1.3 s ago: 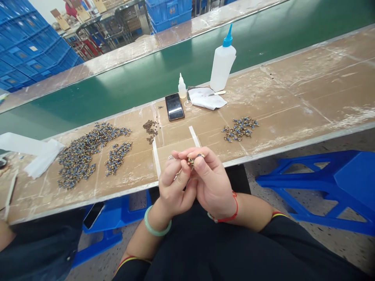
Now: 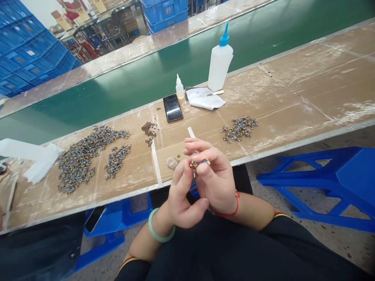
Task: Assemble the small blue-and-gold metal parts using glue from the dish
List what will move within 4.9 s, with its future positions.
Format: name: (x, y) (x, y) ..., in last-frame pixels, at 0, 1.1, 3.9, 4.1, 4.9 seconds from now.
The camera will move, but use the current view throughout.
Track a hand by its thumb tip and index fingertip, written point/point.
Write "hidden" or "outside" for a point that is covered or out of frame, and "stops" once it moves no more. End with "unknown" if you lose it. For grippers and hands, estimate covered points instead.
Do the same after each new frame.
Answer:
small blue-and-gold metal part: hidden hidden hidden (143, 175) (175, 170)
left hand: (198, 199)/(187, 169) (202, 196)/(189, 157) (113, 179)/(110, 184) (141, 174)/(140, 178) (165, 173)/(165, 169)
right hand: (196, 163)/(191, 164) (200, 159)/(195, 154) unknown

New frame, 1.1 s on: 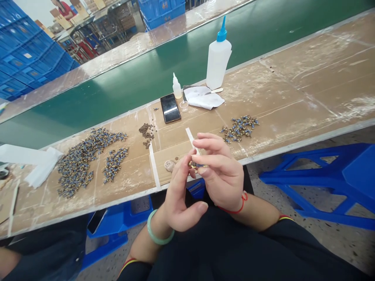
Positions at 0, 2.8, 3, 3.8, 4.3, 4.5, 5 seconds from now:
small blue-and-gold metal part: hidden hidden (141, 179) (171, 175) (171, 176) (172, 176) (183, 166)
left hand: (200, 203)/(185, 163) (112, 182)/(110, 188) (138, 178)/(138, 181) (161, 179)/(161, 174) (169, 176)/(170, 177) (167, 175)/(168, 179) (157, 155)/(157, 160)

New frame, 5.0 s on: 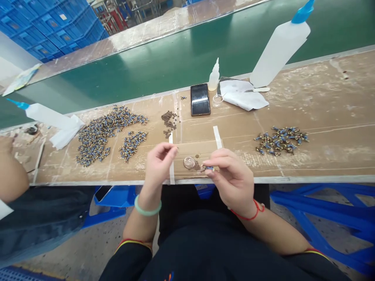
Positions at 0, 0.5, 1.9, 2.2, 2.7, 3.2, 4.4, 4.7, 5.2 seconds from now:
small blue-and-gold metal part: (210, 168) (221, 158) (210, 142) (223, 144) (207, 149) (207, 150) (200, 165) stops
tiny brown washer: hidden hidden hidden hidden hidden (164, 163) (174, 169) stops
left hand: (178, 147)/(176, 152) (162, 139)/(165, 141) (207, 175)/(206, 181) (211, 178)/(217, 181) (225, 203)/(210, 190) (162, 164)/(169, 168) (174, 172)/(174, 171) stops
right hand: (203, 168)/(201, 166) (213, 157)/(212, 157) (208, 139)/(203, 139) (221, 144)/(216, 142) (205, 150)/(207, 149) (205, 151)/(201, 149) (199, 164)/(196, 166) stops

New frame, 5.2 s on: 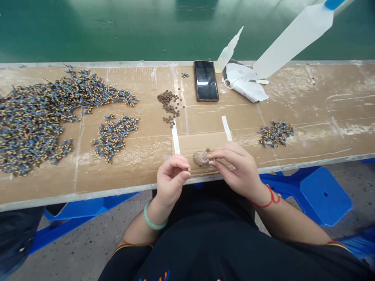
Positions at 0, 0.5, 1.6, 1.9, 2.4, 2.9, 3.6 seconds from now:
small blue-and-gold metal part: (211, 161) (212, 160) (225, 151) (235, 157) (241, 181) (237, 185) (240, 188)
tiny brown washer: (189, 169) (189, 169) (195, 168) (212, 172) hidden hidden hidden
left hand: (191, 173)/(189, 171) (191, 173)/(188, 172) (198, 172)/(193, 170) (215, 175)/(212, 173) (225, 189)/(227, 186) (223, 189)/(217, 185) (229, 191)/(218, 195)
right hand: (211, 159)/(206, 161) (212, 158)/(209, 161) (223, 149)/(219, 151) (239, 155)/(224, 159) (259, 186)/(232, 178) (259, 191)/(243, 185) (261, 195)/(244, 189)

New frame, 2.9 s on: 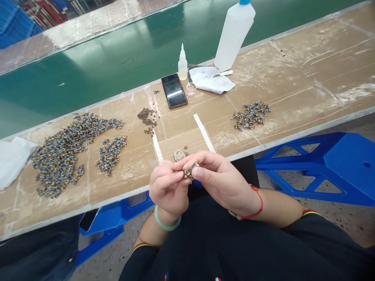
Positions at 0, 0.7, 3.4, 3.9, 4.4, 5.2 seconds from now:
small blue-and-gold metal part: hidden hidden hidden (165, 164) (180, 162) (192, 162)
left hand: (187, 178)/(183, 176) (187, 178)/(183, 184) (96, 172)/(94, 174) (165, 159)/(165, 166) (177, 166)/(175, 164) (186, 154)/(184, 165)

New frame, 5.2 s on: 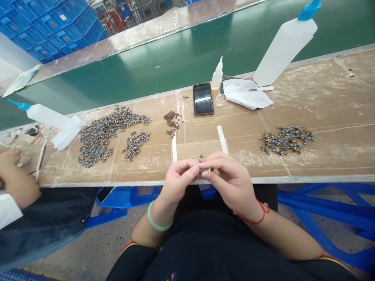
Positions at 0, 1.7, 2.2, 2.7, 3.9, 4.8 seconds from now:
small blue-and-gold metal part: (204, 171) hidden hidden (220, 156) (204, 165) (203, 164)
left hand: (201, 162)/(196, 172) (239, 187)/(232, 185) (247, 194)/(232, 189) (220, 196)/(213, 184) (181, 172)/(182, 171) (182, 172)/(183, 172)

